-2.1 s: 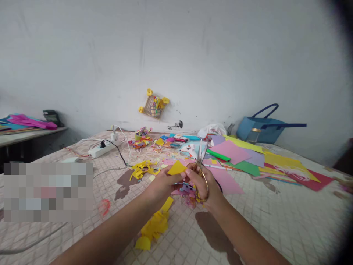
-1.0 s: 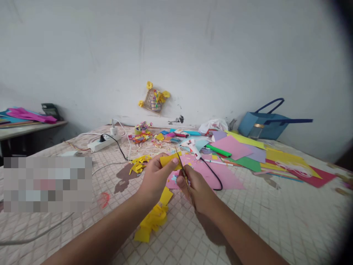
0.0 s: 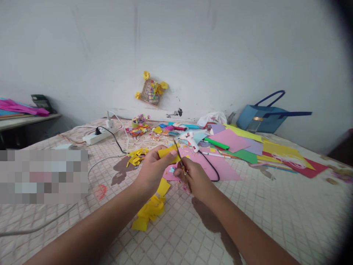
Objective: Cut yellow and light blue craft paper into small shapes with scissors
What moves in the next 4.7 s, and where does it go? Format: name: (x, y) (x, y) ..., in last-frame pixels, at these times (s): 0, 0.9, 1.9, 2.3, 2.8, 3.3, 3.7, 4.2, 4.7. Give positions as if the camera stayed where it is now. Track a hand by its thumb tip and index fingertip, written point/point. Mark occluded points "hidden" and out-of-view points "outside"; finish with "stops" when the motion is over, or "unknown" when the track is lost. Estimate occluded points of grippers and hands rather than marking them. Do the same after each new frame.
gold-handled scissors: (183, 166) (183, 165) (183, 166) (184, 164) (199, 157) (199, 156) (201, 156) (211, 153) (184, 172)
small folded yellow paper piece: (169, 152) (170, 153) (170, 154) (169, 154) (175, 161) (178, 157) (176, 162) (184, 158) (166, 143)
left hand: (177, 152)/(175, 157) (178, 152)/(178, 157) (178, 152)/(177, 157) (178, 152)/(176, 156) (184, 168)/(177, 171) (184, 162)/(178, 164) (176, 159)/(179, 158) (188, 165)/(184, 173) (172, 149)/(173, 153)
right hand: (172, 169)/(178, 172) (177, 171)/(176, 174) (174, 169)/(175, 172) (175, 166)/(182, 173) (182, 165)/(186, 162) (183, 162)/(188, 166) (187, 157)/(184, 163) (188, 159)/(190, 157) (171, 172)/(177, 175)

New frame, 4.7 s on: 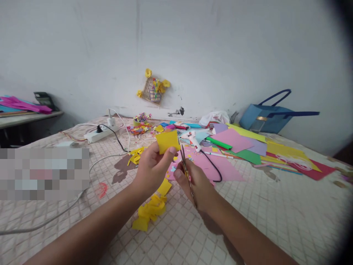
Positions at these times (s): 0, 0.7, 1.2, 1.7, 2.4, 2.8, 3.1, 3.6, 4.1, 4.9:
gold-handled scissors: (186, 172) (186, 169) (186, 168) (185, 168) (185, 168) (187, 168) (186, 167) (206, 155) (197, 160) (186, 168)
small folded yellow paper piece: (168, 141) (172, 146) (172, 146) (172, 146) (171, 146) (174, 148) (174, 149) (182, 165) (180, 159) (174, 150)
left hand: (175, 148)/(175, 152) (177, 152)/(177, 158) (178, 152)/(178, 158) (178, 152)/(177, 157) (178, 151)/(178, 156) (179, 154)/(180, 158) (179, 154)/(179, 159) (185, 173)/(179, 178) (184, 160)/(178, 160) (178, 150)/(174, 151)
right hand: (173, 172)/(179, 175) (174, 171)/(178, 174) (174, 171)/(178, 176) (174, 170)/(175, 175) (172, 171)/(179, 178) (175, 170)/(179, 176) (174, 168)/(179, 176) (191, 156)/(193, 166) (179, 169)/(185, 172) (176, 167)/(180, 175)

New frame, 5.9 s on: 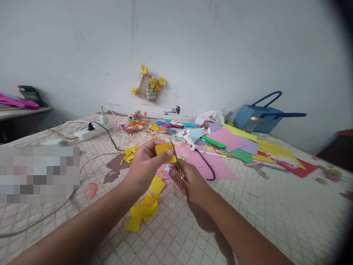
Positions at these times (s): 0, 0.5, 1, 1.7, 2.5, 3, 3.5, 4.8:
gold-handled scissors: (179, 169) (181, 167) (179, 170) (182, 166) (186, 164) (188, 164) (191, 180) (186, 203)
small folded yellow paper piece: (166, 152) (163, 150) (163, 149) (167, 153) (170, 156) (167, 153) (158, 161) (163, 187)
left hand: (174, 152)/(169, 151) (172, 149)/(170, 153) (171, 146)/(166, 153) (174, 152)/(172, 160) (176, 153)/(174, 160) (171, 149)/(167, 155) (165, 165)/(172, 155) (171, 192)/(184, 191)
right hand: (168, 170)/(174, 176) (171, 168)/(179, 175) (169, 170)/(172, 176) (171, 170)/(179, 174) (175, 171)/(185, 171) (178, 166)/(182, 169) (186, 191)/(195, 193) (187, 228)/(201, 213)

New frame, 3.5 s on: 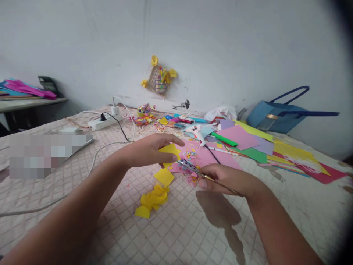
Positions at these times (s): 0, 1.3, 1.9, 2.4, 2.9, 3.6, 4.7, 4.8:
gold-handled scissors: (202, 174) (196, 197) (197, 194) stops
small folded yellow paper piece: (170, 153) (175, 179) stops
left hand: (177, 158)/(184, 148) (183, 184)/(197, 185) (183, 180)/(195, 178) (184, 181)/(196, 182) (183, 181)/(197, 181) (183, 180)/(195, 180) stops
right hand: (197, 185)/(205, 188) (198, 221)/(212, 208) (200, 222)/(209, 206) (200, 215)/(209, 206) (200, 224)/(209, 208) (199, 221)/(209, 208) (200, 215)/(209, 209) (201, 214)/(210, 209)

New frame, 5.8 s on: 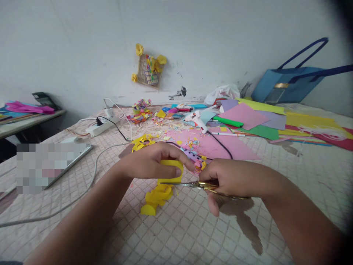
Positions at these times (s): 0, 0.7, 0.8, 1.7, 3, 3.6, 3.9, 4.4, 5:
gold-handled scissors: (197, 185) (198, 187) (198, 187) (198, 187) (196, 185) (195, 188) (205, 179) (199, 147) (212, 133)
small folded yellow paper piece: (172, 171) (173, 172) (174, 172) (174, 173) (173, 171) (173, 173) (172, 164) (168, 135) (188, 151)
left hand: (181, 174)/(194, 172) (182, 176)/(197, 175) (182, 176)/(197, 175) (182, 174)/(197, 175) (180, 173)/(195, 174) (182, 175)/(197, 178) (183, 160)/(192, 157) (171, 128)/(167, 130) (186, 151)/(186, 149)
right hand: (206, 205)/(219, 199) (207, 205)/(219, 199) (207, 203)/(219, 199) (206, 205)/(219, 199) (201, 212)/(218, 198) (200, 214)/(215, 201) (208, 206)/(221, 193) (198, 153)/(210, 155) (192, 146)/(192, 148)

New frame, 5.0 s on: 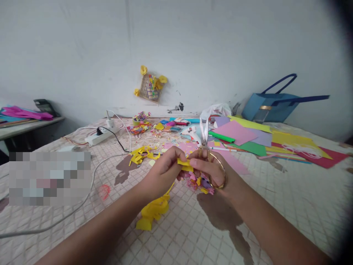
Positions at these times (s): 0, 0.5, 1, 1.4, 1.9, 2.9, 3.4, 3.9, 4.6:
gold-handled scissors: (206, 149) (206, 153) (207, 150) (207, 150) (206, 151) (202, 155) (203, 158) (202, 158) (196, 166)
small folded yellow paper piece: (185, 165) (187, 165) (186, 168) (186, 169) (188, 171) (188, 176) (189, 178) (190, 179) (184, 182)
left hand: (183, 164)/(183, 163) (189, 168)/(187, 163) (189, 173)/(187, 164) (187, 174)/(188, 166) (189, 177)/(190, 168) (187, 172)/(184, 180) (187, 174)/(179, 185) (188, 172)/(178, 184) (186, 171)/(181, 179)
right hand: (189, 161)/(188, 162) (190, 168)/(190, 163) (192, 165)/(193, 163) (192, 168)/(194, 165) (190, 169)/(194, 167) (191, 172)/(197, 175) (191, 172)/(198, 177) (188, 174)/(196, 177) (184, 179)/(190, 179)

